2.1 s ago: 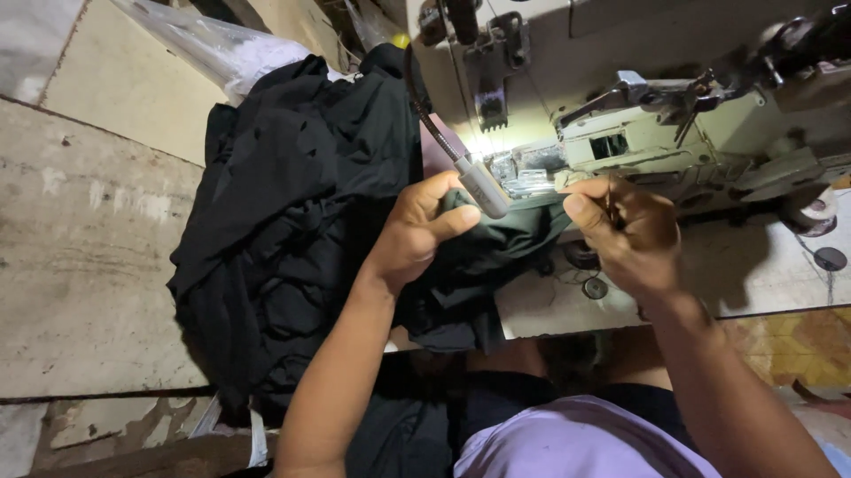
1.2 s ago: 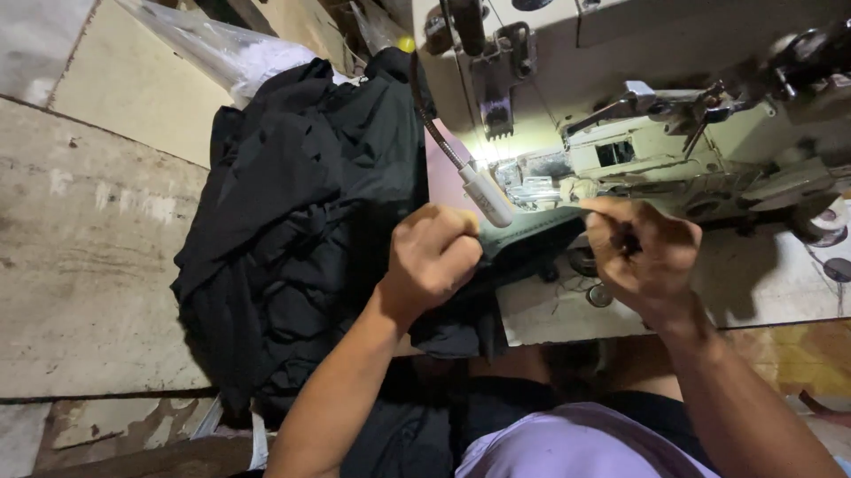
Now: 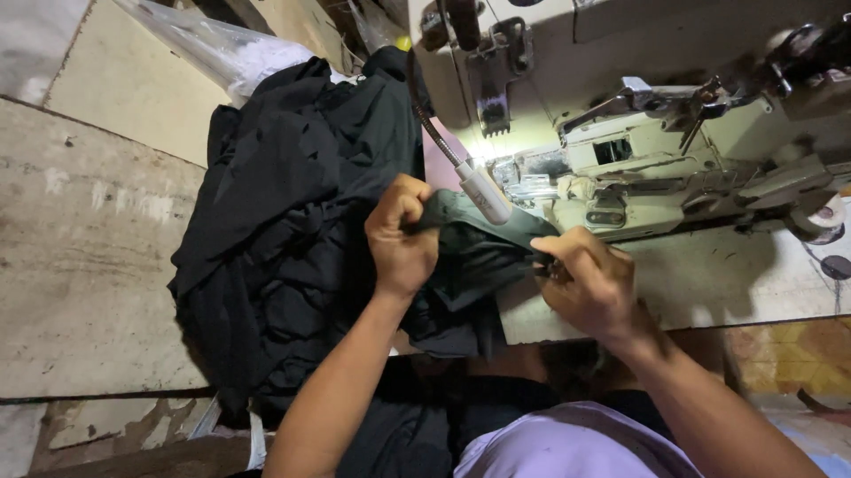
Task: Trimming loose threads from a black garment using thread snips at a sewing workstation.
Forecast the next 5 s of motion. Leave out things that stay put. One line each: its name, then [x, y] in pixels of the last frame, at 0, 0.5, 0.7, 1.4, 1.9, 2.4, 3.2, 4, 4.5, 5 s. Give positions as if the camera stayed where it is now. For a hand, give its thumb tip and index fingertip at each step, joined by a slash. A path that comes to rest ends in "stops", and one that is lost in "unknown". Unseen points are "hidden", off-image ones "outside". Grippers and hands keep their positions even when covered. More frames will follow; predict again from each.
black garment with stitched hem: [473, 263] [478, 269] [495, 271] [479, 274] [480, 266] [486, 274] [491, 285] [489, 285] [489, 279] [489, 275]
thread snips: [552, 268] [597, 248] [624, 225] [676, 248] [659, 220] [652, 216] [570, 220] [552, 214] [567, 213] [573, 209]
left hand: [432, 200]/[409, 232] [419, 241]/[413, 279] [470, 302]/[456, 312] [390, 276]/[414, 272] [434, 196]/[430, 211] [473, 219]/[464, 213] [504, 235]/[490, 243] [524, 228]/[500, 233] [506, 214]/[496, 211] [491, 204]/[502, 184]
right hand: [540, 248]/[539, 250] [585, 223]/[578, 223] [616, 209]/[604, 203] [664, 229]/[668, 215] [618, 207]/[623, 213] [617, 203]/[621, 213] [525, 212]/[529, 224] [523, 216]/[516, 227] [522, 199]/[520, 201] [538, 205]/[536, 201]

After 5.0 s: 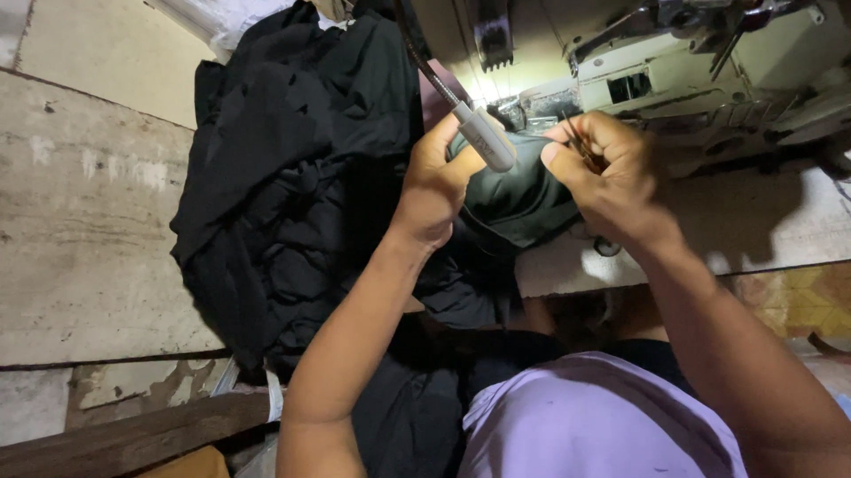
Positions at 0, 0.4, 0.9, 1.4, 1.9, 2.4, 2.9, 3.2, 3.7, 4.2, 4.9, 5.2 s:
thread snips: [585, 150] [588, 156] [591, 157] [591, 150] [572, 181] [560, 170] [558, 166] [557, 168] [559, 165] [566, 160] [604, 145] [562, 178]
left hand: [495, 148]/[506, 124] [517, 163]/[519, 141] [519, 164]/[517, 135] [522, 166]/[524, 130] [519, 159]/[524, 145] [528, 155]/[525, 132] [526, 154]/[523, 131] [524, 154]/[521, 130] [525, 153]/[522, 131] [526, 163]/[523, 142] [521, 154]/[517, 154] [518, 152]/[519, 149]
right hand: [547, 148]/[545, 143] [540, 148]/[538, 142] [547, 152]/[543, 148] [549, 149]/[546, 143] [547, 180]/[578, 218] [545, 169]/[545, 187] [546, 163]/[543, 183] [546, 168]/[542, 185] [545, 162]/[543, 182] [535, 168]/[542, 166] [557, 137]/[568, 131] [535, 175]/[540, 166]

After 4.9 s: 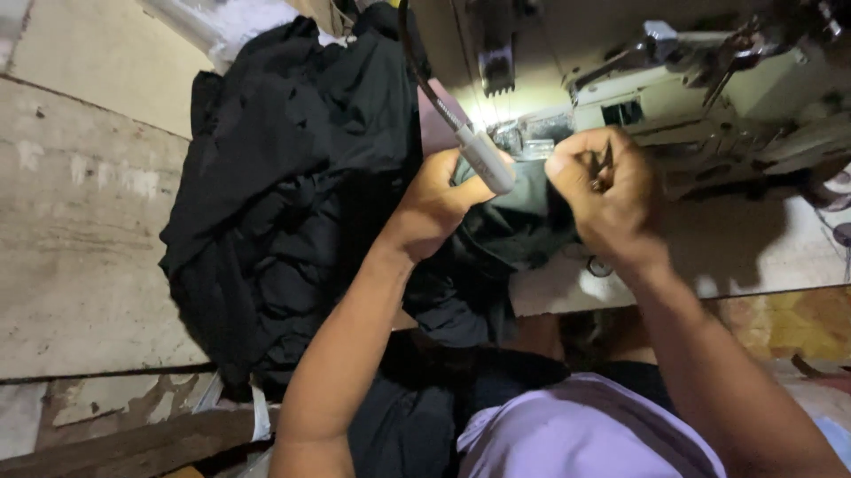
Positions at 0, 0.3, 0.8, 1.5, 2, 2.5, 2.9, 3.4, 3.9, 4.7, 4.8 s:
thread snips: [598, 167] [558, 199] [552, 191] [540, 187] [543, 193] [543, 190] [538, 183] [572, 166] [549, 198] [557, 203] [573, 207]
left hand: [518, 175]/[514, 175] [515, 173]/[515, 169] [517, 172]/[514, 168] [516, 174]/[509, 182] [511, 173]/[508, 182] [512, 174]/[511, 179] [508, 174]/[497, 185] [501, 176]/[485, 192] [509, 172]/[495, 194] stops
right hand: [553, 159]/[563, 153] [531, 195]/[535, 186] [529, 196]/[532, 193] [528, 187]/[528, 198] [525, 197]/[526, 196] [525, 189]/[527, 189] [532, 182]/[525, 189] [535, 167]/[541, 164] [524, 204]/[534, 209] [524, 197]/[531, 210] [557, 204]/[563, 208]

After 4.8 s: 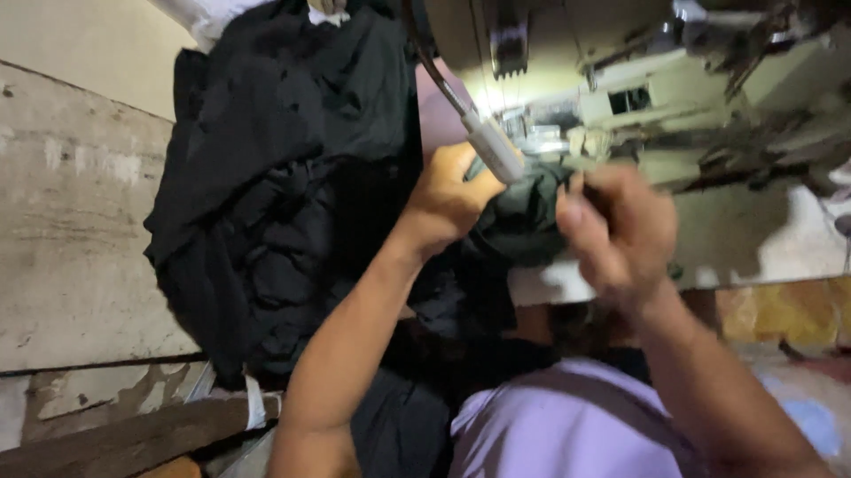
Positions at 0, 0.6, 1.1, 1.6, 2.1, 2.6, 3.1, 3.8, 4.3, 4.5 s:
thread snips: [585, 197] [594, 195] [582, 186] [591, 181] [580, 182] [611, 167] [615, 231] [585, 189] [603, 197] [643, 159]
left hand: [519, 160]/[504, 179] [526, 159]/[506, 178] [526, 163]/[504, 181] [522, 165]/[503, 181] [522, 165]/[509, 181] [531, 175]/[519, 183] [505, 147]/[489, 162] [521, 151]/[509, 185] [511, 148]/[512, 169] [516, 153]/[513, 174]
right hand: [568, 194]/[574, 198] [553, 179]/[558, 164] [546, 177]/[550, 180] [547, 176]/[545, 166] [543, 174]/[534, 178] [553, 198]/[552, 207] [568, 219]/[574, 232] [540, 180]/[551, 169] [546, 203]/[548, 208] [600, 156]/[594, 204]

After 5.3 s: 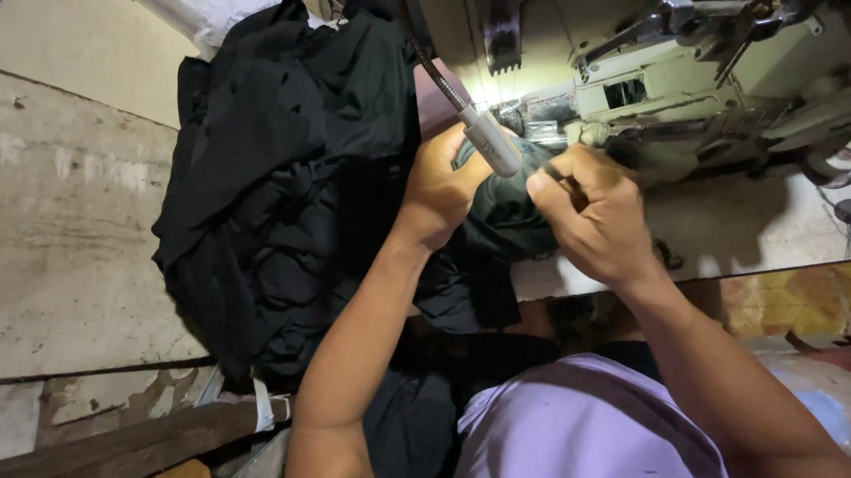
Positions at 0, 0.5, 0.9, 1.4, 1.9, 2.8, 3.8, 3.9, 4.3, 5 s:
thread snips: [569, 186] [553, 173] [552, 170] [552, 170] [557, 159] [596, 155] [603, 208] [625, 172] [573, 187] [577, 180]
left hand: [510, 144]/[517, 147] [516, 143]/[520, 140] [513, 143]/[517, 148] [516, 144]/[511, 159] [516, 148]/[509, 167] [513, 169]/[493, 188] [515, 156]/[485, 177] [514, 163]/[486, 183] [529, 156]/[516, 168] [513, 151]/[512, 161]
right hand: [532, 175]/[547, 195] [530, 167]/[537, 182] [529, 166]/[536, 181] [528, 165]/[537, 182] [538, 155]/[544, 182] [549, 147]/[549, 159] [544, 206]/[541, 217] [556, 153]/[561, 171] [536, 166]/[532, 175] [541, 164]/[538, 160]

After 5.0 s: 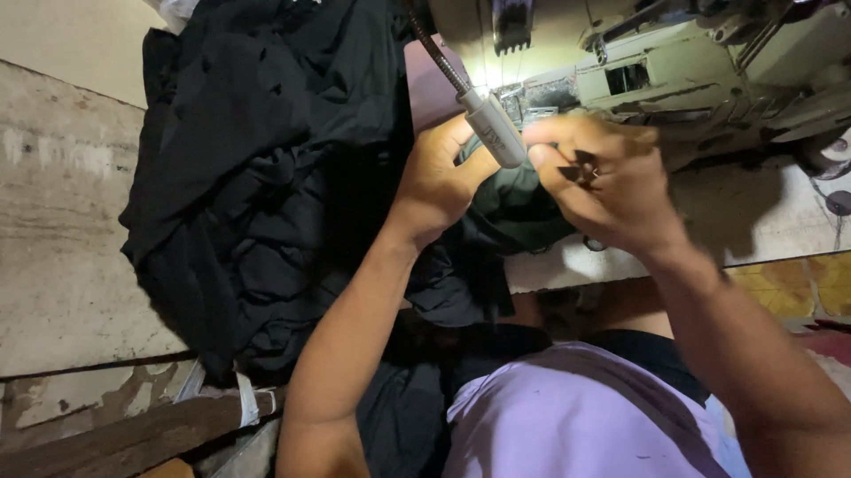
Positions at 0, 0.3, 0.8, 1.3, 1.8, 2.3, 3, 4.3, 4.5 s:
black garment with stitched hem: [492, 228] [494, 231] [500, 240] [492, 236] [494, 233] [499, 229] [501, 238] [498, 217] [446, 190]
thread snips: [581, 170] [570, 174] [594, 198] [572, 180] [599, 137] [595, 133] [592, 163] [601, 150] [601, 196]
left hand: [517, 139]/[515, 149] [522, 150]/[515, 161] [523, 164]/[518, 163] [524, 146]/[509, 154] [472, 128]/[468, 133] [479, 150]/[481, 146] [500, 144]/[505, 136] [475, 207]/[452, 171] [519, 215]/[526, 192]
right hand: [544, 153]/[541, 148] [543, 156]/[544, 175] [548, 189]/[539, 197] [520, 190]/[535, 196] [542, 135]/[556, 139] [540, 137]/[555, 143] [536, 166]/[536, 164] [560, 149]/[579, 155] [543, 172]/[556, 174]

